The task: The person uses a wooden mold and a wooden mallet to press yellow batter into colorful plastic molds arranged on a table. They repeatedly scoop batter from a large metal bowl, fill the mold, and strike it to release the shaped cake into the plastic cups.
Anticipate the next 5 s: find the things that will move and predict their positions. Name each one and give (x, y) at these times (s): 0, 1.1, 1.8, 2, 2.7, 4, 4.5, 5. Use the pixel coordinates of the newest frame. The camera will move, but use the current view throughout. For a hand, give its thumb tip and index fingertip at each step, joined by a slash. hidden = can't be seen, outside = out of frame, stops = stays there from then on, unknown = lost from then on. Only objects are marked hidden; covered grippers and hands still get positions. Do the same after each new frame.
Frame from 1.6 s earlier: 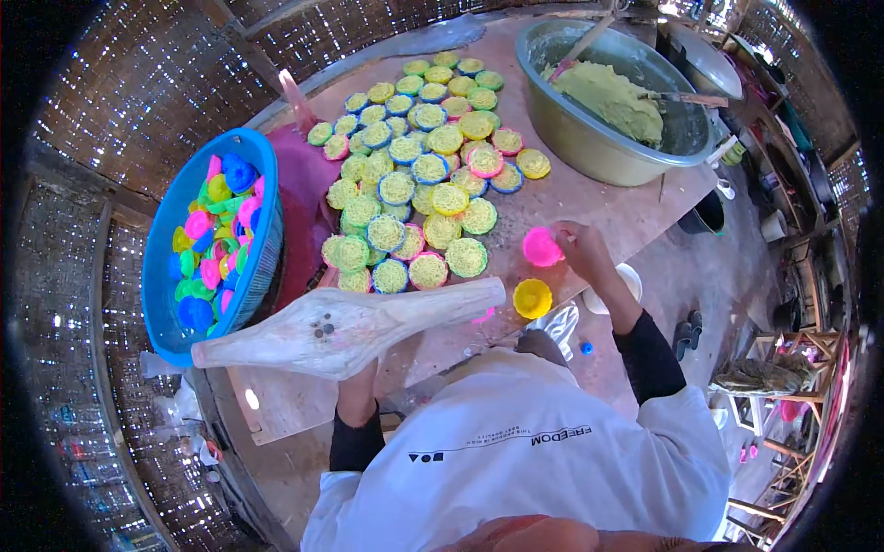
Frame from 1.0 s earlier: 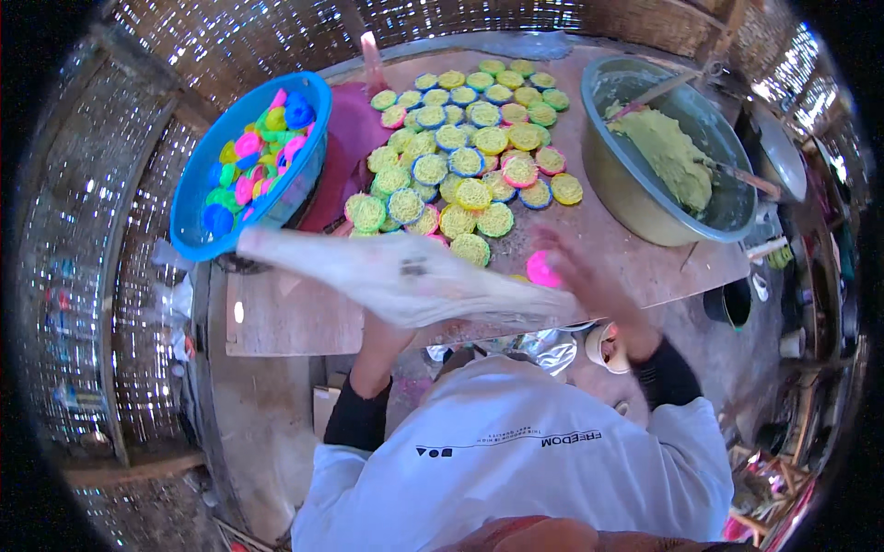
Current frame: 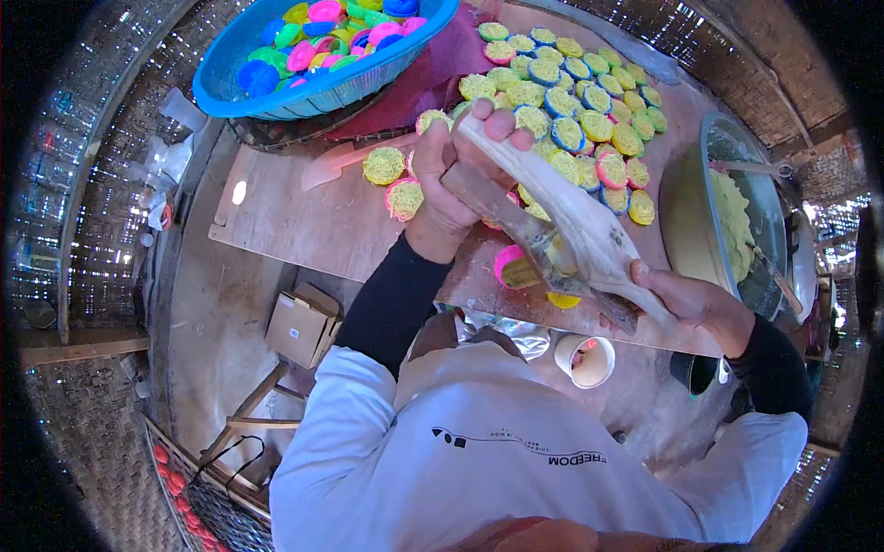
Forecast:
wooden press handle with white plunger: (573, 221) (545, 228) (536, 234) (541, 238) (586, 225) (596, 264) stops
wooden press base with metal barrel: (536, 246) (511, 237) (495, 231) (498, 234) (548, 227) (561, 267) (570, 261) (560, 255)
left hand: (427, 123)/(473, 115) (423, 131)/(436, 158) (415, 132)/(429, 160) (417, 136)/(434, 164) (528, 254)/(531, 241) (508, 150)/(511, 184) (522, 154)/(517, 188) (520, 143)/(541, 166)
right hand: (636, 258)/(591, 284) (594, 273)/(614, 299) (584, 276)/(605, 300) (588, 281)/(610, 304) (625, 285)/(608, 285) (627, 298)/(640, 339) (637, 300)/(655, 327) (628, 303)/(642, 320)

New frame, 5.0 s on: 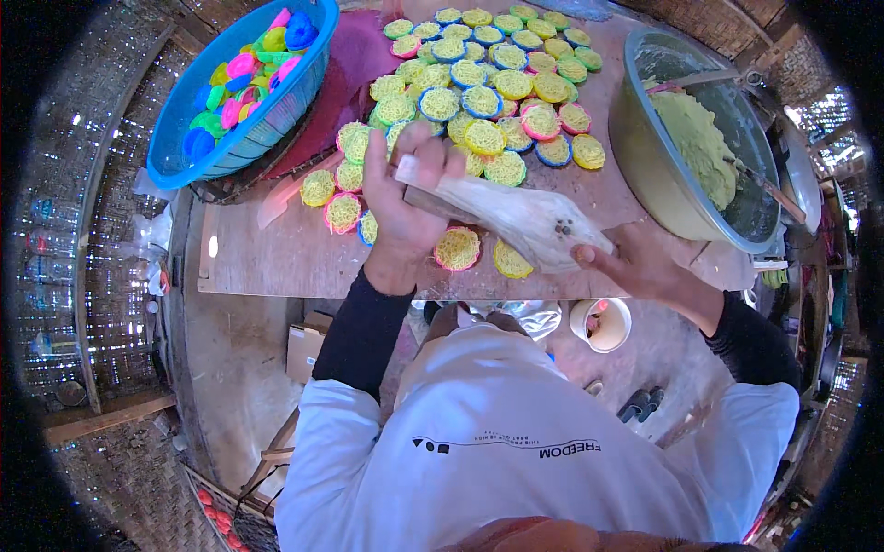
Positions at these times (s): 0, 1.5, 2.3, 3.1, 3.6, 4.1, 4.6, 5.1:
wooden press handle with white plunger: (525, 221) (567, 256) (753, 261) (681, 56) (609, 51) (618, 40) (580, 22) outside
wooden press base with metal barrel: (477, 225) (440, 214) (401, 235) (645, 208) (606, 190) (620, 131) (597, 112) (490, 28)
wooden-handled batter knife: (767, 186) (767, 186) (767, 186) (777, 194) (774, 195) (741, 206) (755, 169) (653, 86)
left hand: (395, 131)/(420, 145) (493, 228)/(508, 189) (435, 237)/(460, 203) (673, 108)/(645, 47) (604, 70)/(570, 19) (617, 62)/(591, 8) (591, 52)/(573, 26) (510, 38)/outside
right hand: (576, 255)/(610, 269) (597, 61)/(593, 24) unknown

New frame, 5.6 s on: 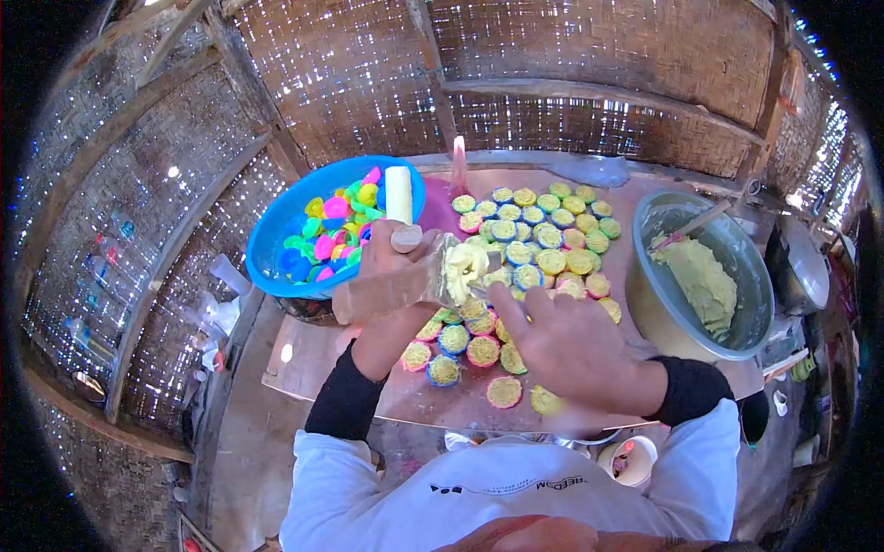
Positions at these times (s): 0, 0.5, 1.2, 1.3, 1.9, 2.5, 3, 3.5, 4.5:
wooden press handle with white plunger: (402, 228) (394, 226) (411, 190) (430, 215) (506, 368) (638, 378) (582, 395) (601, 363) (572, 371)
wooden press base with metal barrel: (449, 273) (416, 265) (407, 234) (328, 245) (436, 285) (503, 356) (545, 403) (565, 372) (548, 378)
wooden-handled batter knife: (495, 301) (511, 278) (675, 308) (739, 314) (737, 341) stops
left hand: (447, 245)/(415, 238) (451, 257)/(419, 234) (434, 229)/(402, 208) (392, 234)/(356, 198) (471, 292)/(488, 250) (532, 387)/(527, 356) (561, 435)/(564, 391) (489, 264)/(550, 249) (496, 284)/(498, 309)
right hand: (536, 329)/(514, 290) (557, 336)/(557, 311) (700, 364)/(698, 351) (746, 337)/(747, 332) (562, 354)/(473, 367) (612, 413)/(653, 339) (545, 460)/(604, 375) (640, 404)/(614, 429) (605, 398)/(620, 434)

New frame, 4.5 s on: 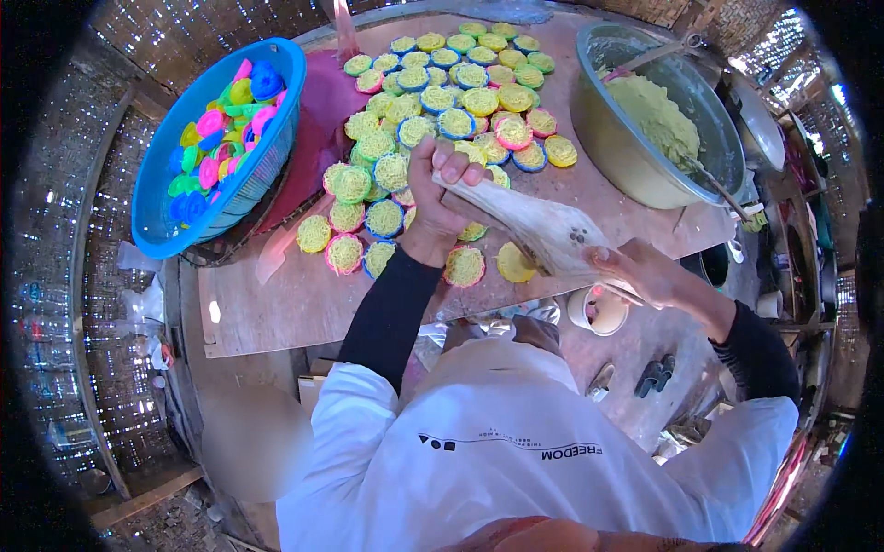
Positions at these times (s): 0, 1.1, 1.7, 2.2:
wooden press handle with white plunger: (546, 228) (592, 211) (588, 213) (566, 231)
wooden press base with metal barrel: (518, 241) (556, 212) (551, 227) (535, 248)
left hand: (420, 136)/(431, 167) (511, 273)/(516, 231) (424, 73)/(489, 93) (452, 129)/(457, 163)
right hand: (593, 256)/(614, 295) (635, 253)/(616, 275) (630, 247)/(608, 288) (609, 262)/(611, 302)

